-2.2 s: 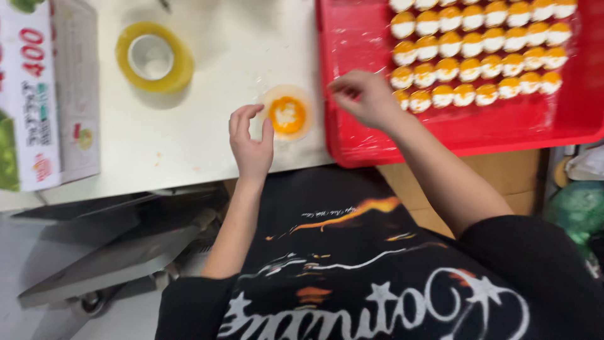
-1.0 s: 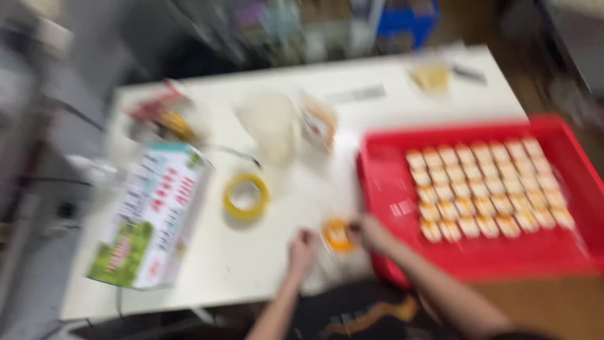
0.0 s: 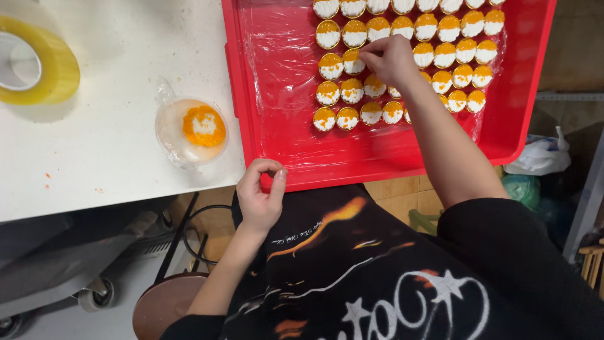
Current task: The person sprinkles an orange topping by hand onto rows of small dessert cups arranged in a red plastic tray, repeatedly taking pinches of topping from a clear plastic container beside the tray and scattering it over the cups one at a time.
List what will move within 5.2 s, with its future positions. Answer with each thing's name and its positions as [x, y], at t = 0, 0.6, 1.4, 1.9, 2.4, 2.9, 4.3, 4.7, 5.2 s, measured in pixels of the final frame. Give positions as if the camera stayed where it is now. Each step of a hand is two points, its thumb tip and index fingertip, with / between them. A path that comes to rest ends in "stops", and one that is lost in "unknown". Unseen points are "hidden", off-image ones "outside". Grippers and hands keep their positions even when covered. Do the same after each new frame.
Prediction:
left hand: [282, 171]/[278, 170] [281, 168]/[277, 166] [278, 168]/[276, 167] [280, 167]/[276, 167] [278, 169]/[276, 167] [281, 168]/[278, 166] [281, 168]/[277, 165] [281, 168]/[277, 166] [222, 151]/[222, 151]
right hand: [360, 55]/[362, 52] [365, 59]/[364, 56] [369, 58]/[364, 55] [366, 55]/[366, 62] [366, 56]/[365, 65] [365, 53]/[363, 62] [366, 53]/[366, 50] [368, 53]/[370, 50] [356, 53]/[352, 41]

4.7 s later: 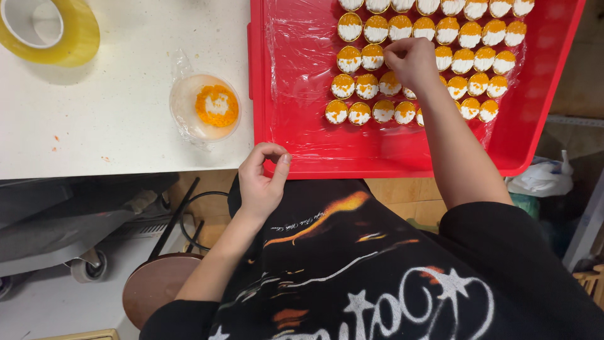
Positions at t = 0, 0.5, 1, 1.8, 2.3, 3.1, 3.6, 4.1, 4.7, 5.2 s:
pinch of orange topping: [386, 51] hidden hidden [343, 83] [399, 60] [397, 52] [397, 52] hidden hidden [417, 61]
left hand: [287, 156]/[284, 154] [231, 132]/[230, 132] [229, 113]/[230, 123] [163, 128]/[175, 137] [169, 150]/[185, 161] [206, 160]/[221, 167] [211, 157]/[225, 164] [193, 126]/[194, 131] [220, 121]/[231, 129] [124, 127]/[152, 136]
right hand: [385, 53]/[387, 50] [374, 51]/[370, 38] [251, 118]/[260, 111] [341, 93]/[346, 90] [400, 62]/[402, 57] [400, 55]/[398, 51] [400, 54]/[401, 49] [254, 115]/[250, 106] [240, 115]/[247, 114] [415, 60]/[415, 60]

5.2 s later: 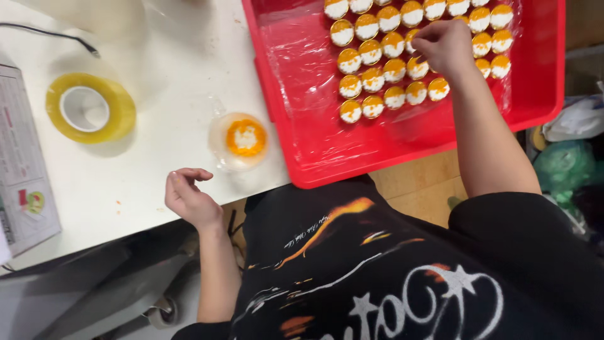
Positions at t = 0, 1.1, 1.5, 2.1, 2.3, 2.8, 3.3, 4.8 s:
pinch of orange topping: [414, 41] [409, 37] hidden hidden hidden [325, 91] [422, 41] hidden
left hand: [171, 176]/[195, 178] [253, 176]/[273, 176] [206, 192]/[227, 188] [248, 144]/[260, 156] [245, 149]/[256, 161] [192, 170]/[214, 178] [218, 201]/[236, 200] [250, 146]/[258, 154]
right hand: [412, 41]/[412, 40] [413, 40]/[411, 35] [411, 40]/[413, 32] [258, 141]/[261, 135] [259, 155]/[262, 143] [326, 100]/[325, 95] [424, 44]/[424, 38] [260, 128]/[262, 127]

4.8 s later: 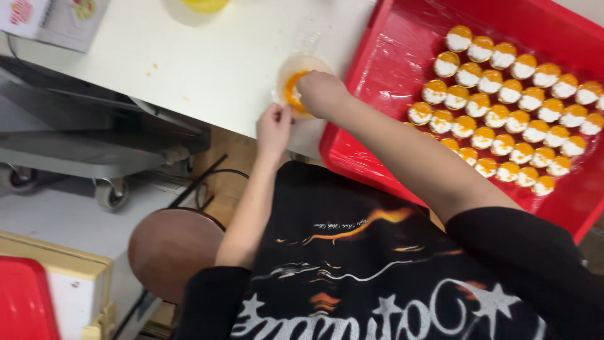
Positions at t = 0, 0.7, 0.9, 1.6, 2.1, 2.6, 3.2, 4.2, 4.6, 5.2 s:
pinch of orange topping: hidden hidden [366, 94] [501, 133] [508, 130] hidden hidden [526, 137] [511, 135] [526, 131]
left hand: [289, 105]/[289, 116] [258, 103]/[265, 121] [224, 99]/[234, 116] [346, 150]/[346, 163] [350, 156]/[351, 168] [334, 151]/[338, 162] [292, 108]/[295, 117] [209, 124]/[222, 132] [231, 141]/[244, 150] [247, 142]/[259, 150]
right hand: [308, 97]/[309, 97] [284, 90]/[284, 89] [362, 101]/[364, 96] [504, 135]/[505, 134] [508, 132]/[510, 129] [515, 119]/[518, 117] [301, 94]/[306, 91] [526, 140]/[522, 138] [516, 139]/[518, 139] [529, 135]/[527, 134]

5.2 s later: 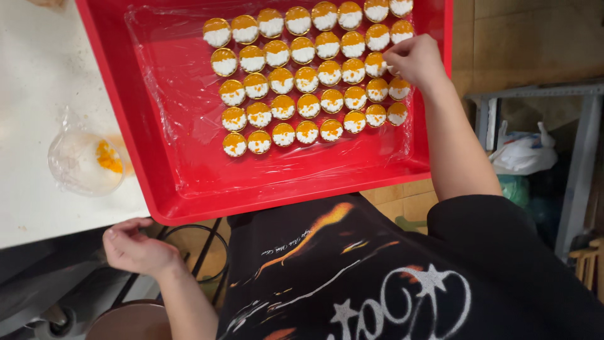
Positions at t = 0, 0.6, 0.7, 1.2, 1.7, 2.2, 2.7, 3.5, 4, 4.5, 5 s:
pinch of orange topping: [385, 56] hidden hidden hidden [252, 95] [405, 61] [398, 65] [408, 51] [420, 51] hidden hidden
left hand: [108, 231]/[133, 227] [105, 235]/[121, 231] [114, 216]/[125, 213] [152, 150]/[172, 156] [81, 202]/[97, 205] [202, 176]/[211, 175] [235, 170]/[244, 169] [245, 172]/[253, 172] [217, 182]/[227, 181] [123, 172]/[113, 174] [147, 152]/[146, 160]
right hand: [389, 59]/[389, 58] [331, 46]/[330, 38] [239, 101]/[235, 92] [169, 134]/[176, 131] [251, 101]/[253, 96] [404, 60]/[406, 60] [403, 66]/[403, 69] [410, 52]/[411, 49] [416, 49]/[418, 42] [229, 129]/[233, 120] [172, 144]/[178, 139]

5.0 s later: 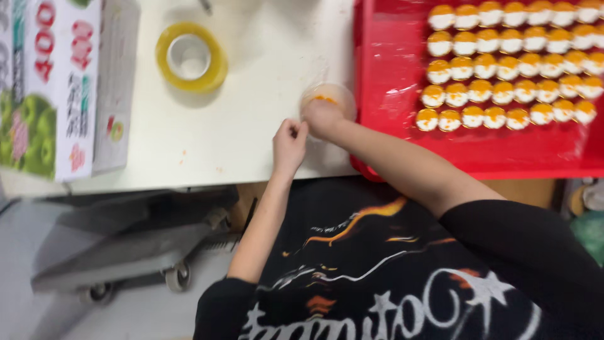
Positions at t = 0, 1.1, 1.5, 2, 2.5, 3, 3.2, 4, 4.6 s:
pinch of orange topping: hidden [427, 52] [431, 44] [459, 46] [463, 45] [461, 46] [460, 46] [456, 46] [464, 44]
left hand: [305, 123]/[299, 132] [268, 152]/[276, 156] [267, 154]/[274, 158] [263, 154]/[271, 158] [264, 157]/[273, 163] [303, 136]/[309, 147] [304, 135]/[311, 147] [278, 150]/[290, 161] [281, 156]/[292, 164]
right hand: [308, 124]/[312, 121] [431, 53]/[431, 51] [434, 46]/[431, 44] [464, 43]/[457, 42] [463, 46]/[464, 34] [318, 123]/[319, 121] [307, 125]/[309, 123] [458, 46]/[458, 46] [466, 45]/[465, 43]

